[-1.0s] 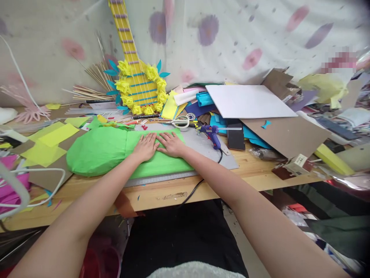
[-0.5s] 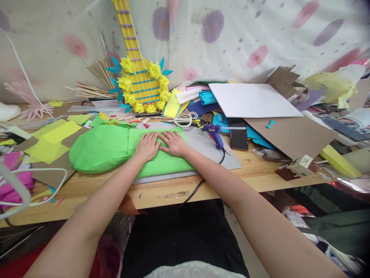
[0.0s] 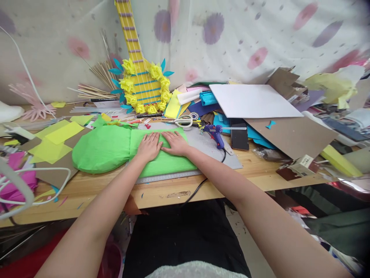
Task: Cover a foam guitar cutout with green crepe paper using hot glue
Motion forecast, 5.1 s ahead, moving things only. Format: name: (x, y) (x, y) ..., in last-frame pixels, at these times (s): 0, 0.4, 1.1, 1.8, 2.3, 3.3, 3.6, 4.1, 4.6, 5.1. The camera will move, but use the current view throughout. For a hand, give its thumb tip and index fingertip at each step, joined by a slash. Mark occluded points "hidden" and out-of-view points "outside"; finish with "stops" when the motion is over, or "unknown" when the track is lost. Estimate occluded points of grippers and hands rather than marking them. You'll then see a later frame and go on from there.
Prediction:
guitar cutout covered in green crepe paper: (127, 150) (127, 150) (127, 150) (127, 150) (127, 150) (126, 149) (124, 146) (121, 144) stops
white-handled scissors: (180, 122) (177, 121) (176, 122) (202, 147) (206, 146) (212, 143) (214, 140) (205, 137) (204, 137) (199, 137)
right hand: (161, 149)/(160, 134) (178, 122)/(177, 117) (182, 121)/(181, 121) (195, 152)/(204, 149) unknown

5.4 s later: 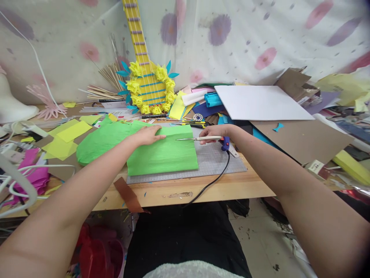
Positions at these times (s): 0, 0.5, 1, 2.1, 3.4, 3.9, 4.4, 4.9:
white-handled scissors: (201, 138) (201, 139) (202, 139) (192, 139) (189, 142) (181, 140) (184, 143) (185, 142)
right hand: (200, 146)/(205, 144) (198, 146)/(203, 145) (201, 147)/(204, 146) (190, 146)/(199, 144) (187, 150)/(192, 150) (179, 148)/(172, 144) (183, 152)/(174, 146) (183, 149)/(181, 149)

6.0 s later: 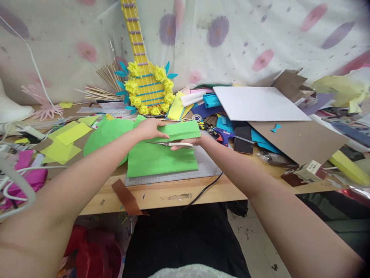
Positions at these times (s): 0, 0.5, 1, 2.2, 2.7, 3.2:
guitar cutout covered in green crepe paper: (131, 139) (127, 139) (120, 140) (126, 156) (126, 154) (134, 152)
white-handled scissors: (172, 144) (176, 143) (189, 145) (182, 120) (177, 126) (190, 117)
left hand: (168, 138)/(165, 125) (166, 136)/(162, 125) (161, 134)/(156, 124) (157, 119)/(138, 120) (160, 116)/(142, 117) (161, 122)/(149, 118)
right hand: (170, 152)/(163, 145) (174, 151)/(171, 148) (186, 159)/(190, 149) (174, 127)/(175, 127) (171, 134)/(179, 130) (184, 125)/(189, 120)

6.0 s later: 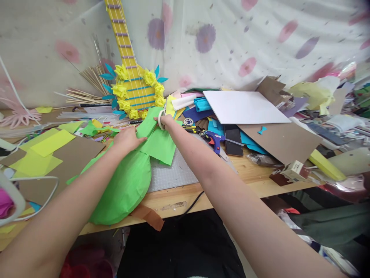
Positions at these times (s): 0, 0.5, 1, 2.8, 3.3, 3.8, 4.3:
guitar cutout covered in green crepe paper: (128, 166) (128, 165) (126, 164) (134, 162) stops
white-handled scissors: hidden hidden (172, 136) (167, 155) (166, 154) (162, 151) (160, 150)

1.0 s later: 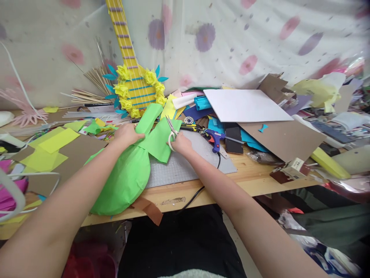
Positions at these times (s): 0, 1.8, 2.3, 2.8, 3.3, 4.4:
guitar cutout covered in green crepe paper: (127, 161) (135, 159) stops
white-handled scissors: (172, 134) (167, 152) (166, 151) (164, 148) (162, 147) (161, 145)
left hand: (144, 136)/(138, 131) (144, 133)/(135, 130) (143, 134)/(134, 130) (145, 132)/(135, 130) (144, 132)/(132, 131) (144, 133)/(130, 130)
right hand: (167, 143)/(176, 137) (159, 153)/(168, 162) (158, 151)/(169, 159) (155, 144)/(162, 158) (154, 145)/(163, 158) (152, 141)/(161, 153)

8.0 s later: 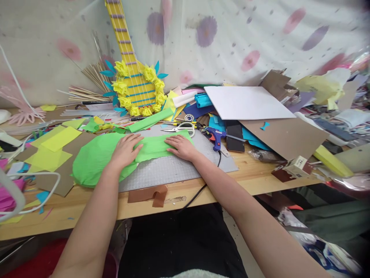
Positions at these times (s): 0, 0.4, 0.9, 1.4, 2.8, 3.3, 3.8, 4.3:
left hand: (142, 144)/(143, 139) (144, 152)/(143, 142) (144, 153)/(144, 144) (135, 135)/(135, 125) (147, 162)/(144, 141) (137, 153)/(145, 141) (138, 156)/(144, 157) (139, 150)/(141, 155)
right hand: (167, 150)/(163, 142) (169, 147)/(166, 144) (164, 153)/(162, 141) (162, 153)/(161, 141) stops

